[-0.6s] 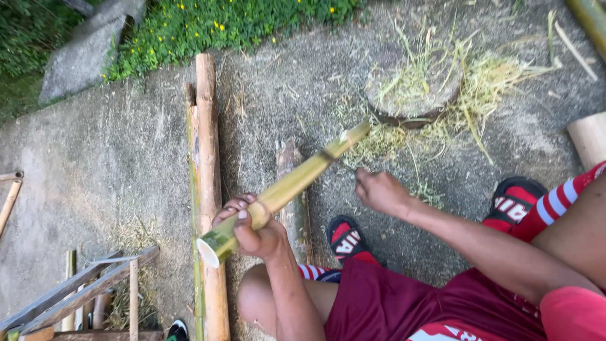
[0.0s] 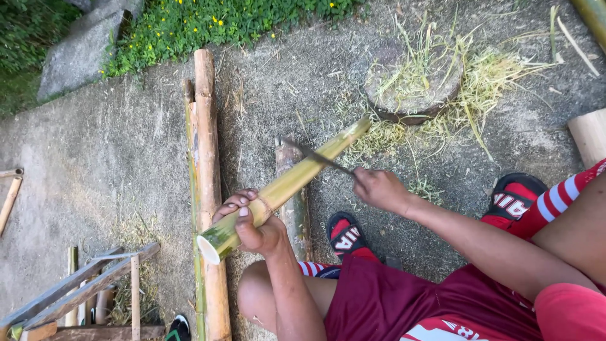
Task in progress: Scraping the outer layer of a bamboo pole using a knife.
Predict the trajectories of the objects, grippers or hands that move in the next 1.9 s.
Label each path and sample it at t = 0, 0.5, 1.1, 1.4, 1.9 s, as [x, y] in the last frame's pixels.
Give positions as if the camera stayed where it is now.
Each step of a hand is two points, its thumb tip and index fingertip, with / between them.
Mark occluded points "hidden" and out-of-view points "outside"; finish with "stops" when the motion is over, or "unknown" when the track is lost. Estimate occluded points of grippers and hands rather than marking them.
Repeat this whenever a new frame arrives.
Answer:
dark-bladed knife: [327, 161] [322, 180] [345, 152] [345, 154] [353, 148]
right hand: [358, 180]/[357, 183] [351, 191]/[348, 191] [365, 176]/[363, 176] [368, 181]/[362, 175] [373, 170]/[369, 170]

